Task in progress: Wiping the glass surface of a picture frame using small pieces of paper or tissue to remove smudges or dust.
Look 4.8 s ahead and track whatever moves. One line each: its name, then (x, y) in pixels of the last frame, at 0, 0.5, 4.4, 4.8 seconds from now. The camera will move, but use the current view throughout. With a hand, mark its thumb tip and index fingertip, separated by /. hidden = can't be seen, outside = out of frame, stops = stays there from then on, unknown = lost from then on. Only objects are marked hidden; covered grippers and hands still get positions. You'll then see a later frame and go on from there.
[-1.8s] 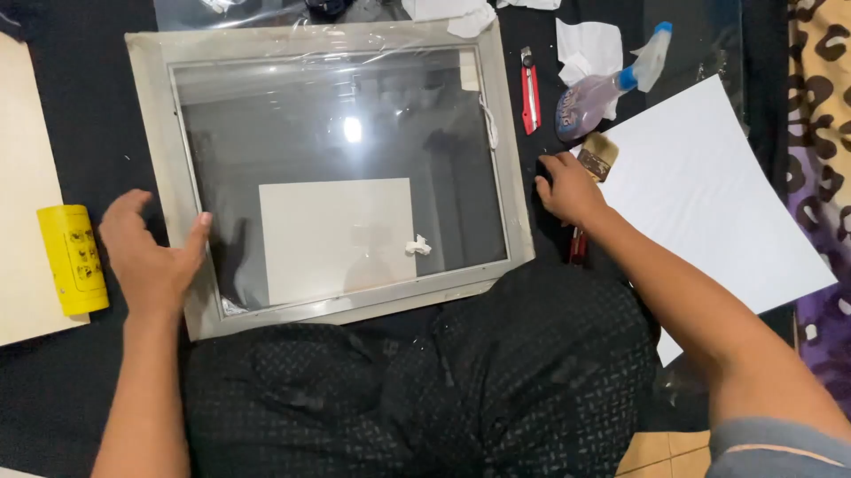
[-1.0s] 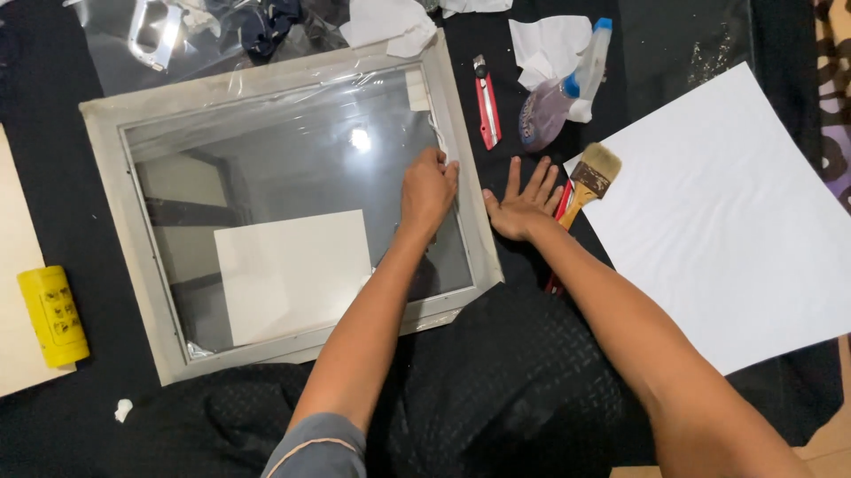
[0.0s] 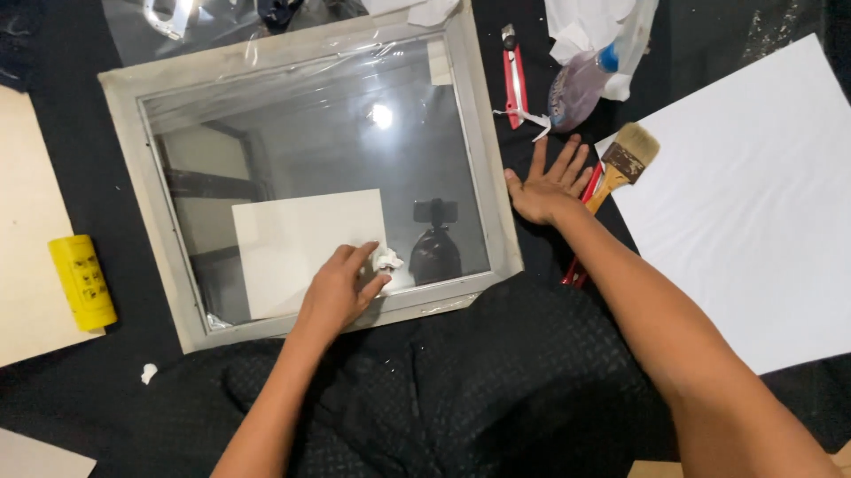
small crumpled tissue wad: (388, 260) (410, 271) stops
left hand: (384, 280)/(377, 245) (405, 276)/(400, 278) unknown
right hand: (509, 169)/(544, 139) (484, 184)/(545, 141) stops

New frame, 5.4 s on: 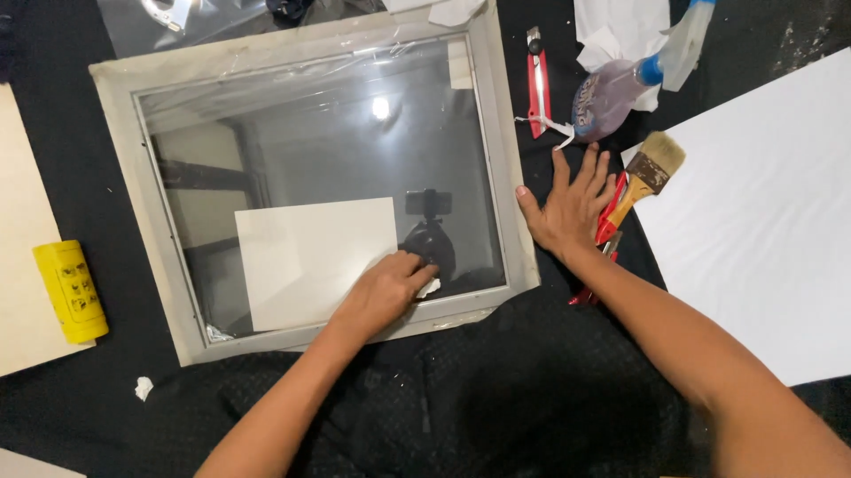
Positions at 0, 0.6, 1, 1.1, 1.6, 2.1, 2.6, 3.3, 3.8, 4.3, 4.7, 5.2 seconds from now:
small crumpled tissue wad: (428, 284) (446, 259) (469, 64) (472, 88) (468, 209) (492, 244) (466, 103) (445, 256) (426, 77) (428, 220) (412, 94) (423, 215)
left hand: (422, 277)/(430, 270) (447, 265)/(444, 260) (458, 71)/(456, 76) (455, 97)/(458, 98) (464, 212)/(456, 218) (489, 248)/(483, 251) (450, 106)/(454, 113) (440, 248)/(434, 253) (420, 78)/(420, 85) (420, 220)/(418, 221) (391, 112)/(397, 118) (411, 214)/(410, 218)

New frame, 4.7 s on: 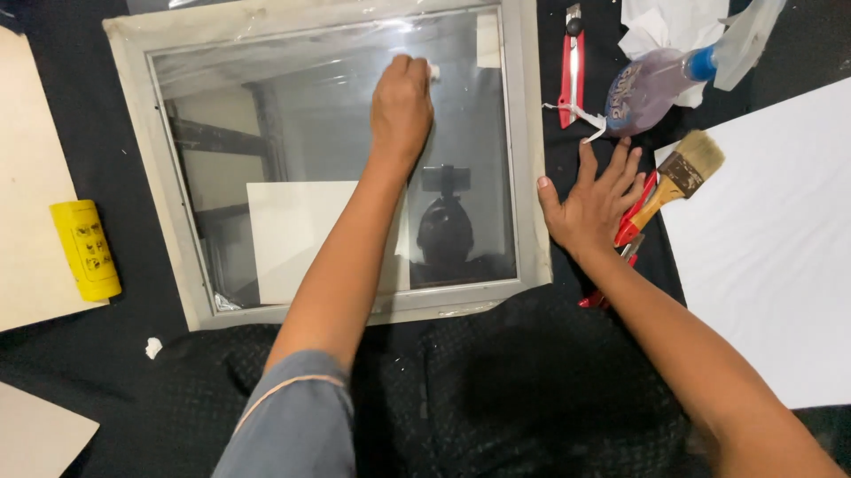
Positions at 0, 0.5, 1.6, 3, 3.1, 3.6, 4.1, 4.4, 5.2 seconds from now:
small crumpled tissue wad: (433, 72) (437, 200) (260, 248) (156, 247) stops
left hand: (410, 90)/(416, 97) (424, 200)/(422, 204) (220, 285)/(228, 273) (164, 368)/(131, 384) (153, 372)/(129, 386) (145, 370)/(98, 400) (200, 297)/(145, 290) (203, 306)/(145, 302) (159, 229)/(131, 224)
right hand: (545, 180)/(586, 144) (545, 177)/(589, 141) (409, 281)/(422, 268) (423, 267)/(434, 256) (422, 266)/(432, 256) (425, 255)/(439, 251) (495, 221)/(553, 206) (486, 239)/(548, 220) (587, 66)/(610, 65)

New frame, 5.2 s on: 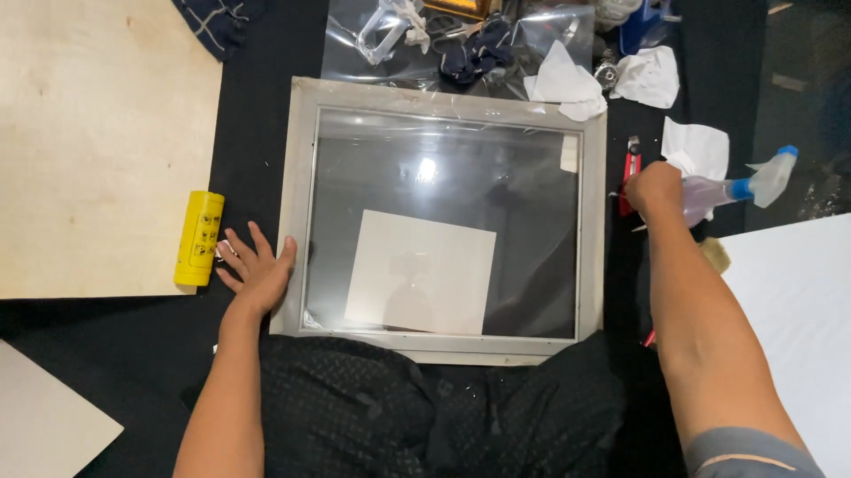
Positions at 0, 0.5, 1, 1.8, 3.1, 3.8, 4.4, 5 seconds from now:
red utility knife: (630, 173) (549, 138) (472, 103) (480, 99) stops
white tissue sheet: (695, 150) (695, 150) (695, 150) (695, 150) (696, 150) (707, 136) (699, 180) outside
left hand: (292, 232)/(251, 226) (293, 237)/(248, 224) (299, 237)/(246, 221) (303, 238)/(248, 223) (232, 268)/(202, 268) (239, 270)/(204, 268) (226, 303)/(170, 309) (384, 456)/(346, 409)
right hand: (635, 178)/(650, 181) (558, 148)/(562, 142) (485, 105)/(490, 106) (427, 250)/(427, 240) (654, 163)/(664, 162) (659, 155)/(681, 139) (710, 192)/(713, 180) outside

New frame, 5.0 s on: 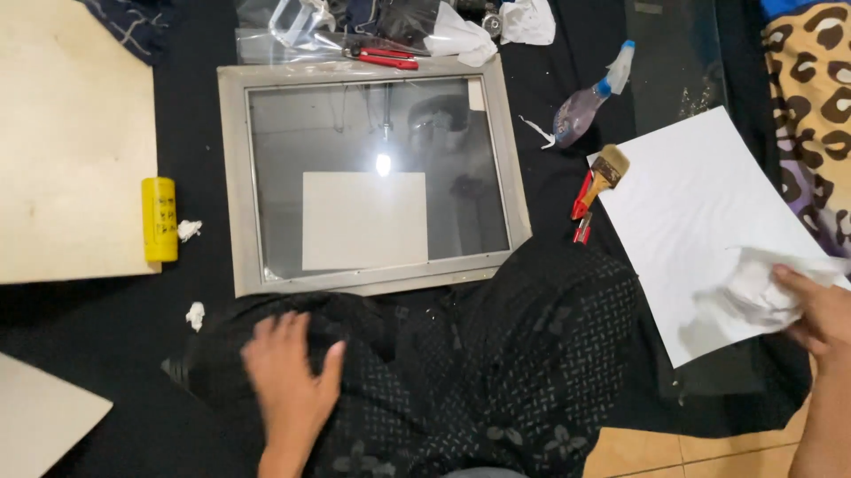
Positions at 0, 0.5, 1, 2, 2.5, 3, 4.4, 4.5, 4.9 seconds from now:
white tissue sheet: (771, 288) (597, 163) (497, 181) (349, 207) (358, 202) (283, 220) (325, 207) (276, 236) (471, 204)
left hand: (341, 351)/(303, 322) (485, 310)/(444, 332) (462, 370)/(447, 350) (340, 211)/(337, 214) (246, 197)/(211, 180) (254, 192)/(214, 177) (260, 195)/(238, 190) stops
right hand: (772, 274)/(795, 270) (644, 81)/(677, 68) unknown

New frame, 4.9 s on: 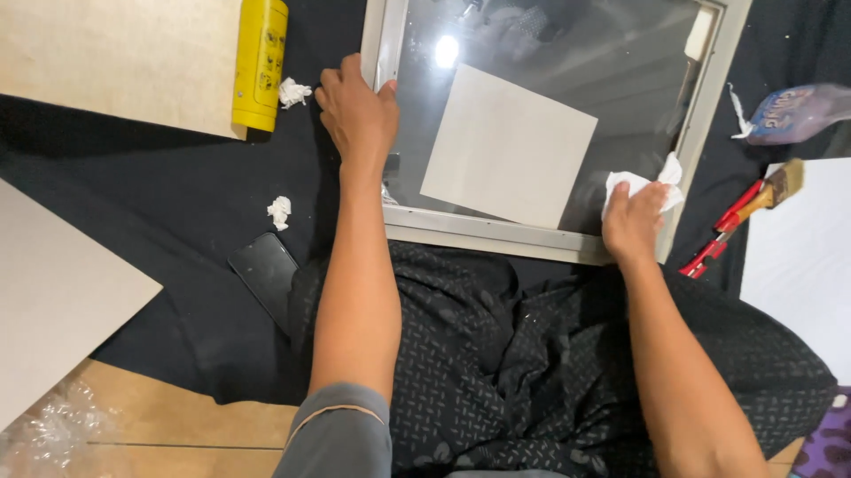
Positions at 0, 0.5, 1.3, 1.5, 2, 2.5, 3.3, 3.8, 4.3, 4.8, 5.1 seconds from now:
white tissue sheet: (644, 190) (462, 164) (465, 169) (636, 197) (636, 194) (600, 201) (455, 166) (432, 143) (561, 68) (529, 114) (525, 125)
left hand: (388, 85)/(358, 61) (387, 84)/(357, 61) (385, 87)/(353, 64) (385, 87)/(354, 64) (385, 87)/(355, 63) (384, 88)/(356, 62) (382, 89)/(353, 69) (385, 90)/(358, 68) (390, 88)/(359, 66) (401, 74)/(349, 56) (450, 81)/(424, 90)
right hand: (618, 181)/(649, 182) (447, 206)/(477, 159) (443, 212)/(480, 167) (586, 199)/(634, 197) (587, 176)/(631, 199) (562, 182)/(605, 208) (434, 208)/(460, 173) (440, 189)/(442, 144) (500, 110)/(545, 74) (524, 156)/(549, 109) (544, 138)/(588, 129)

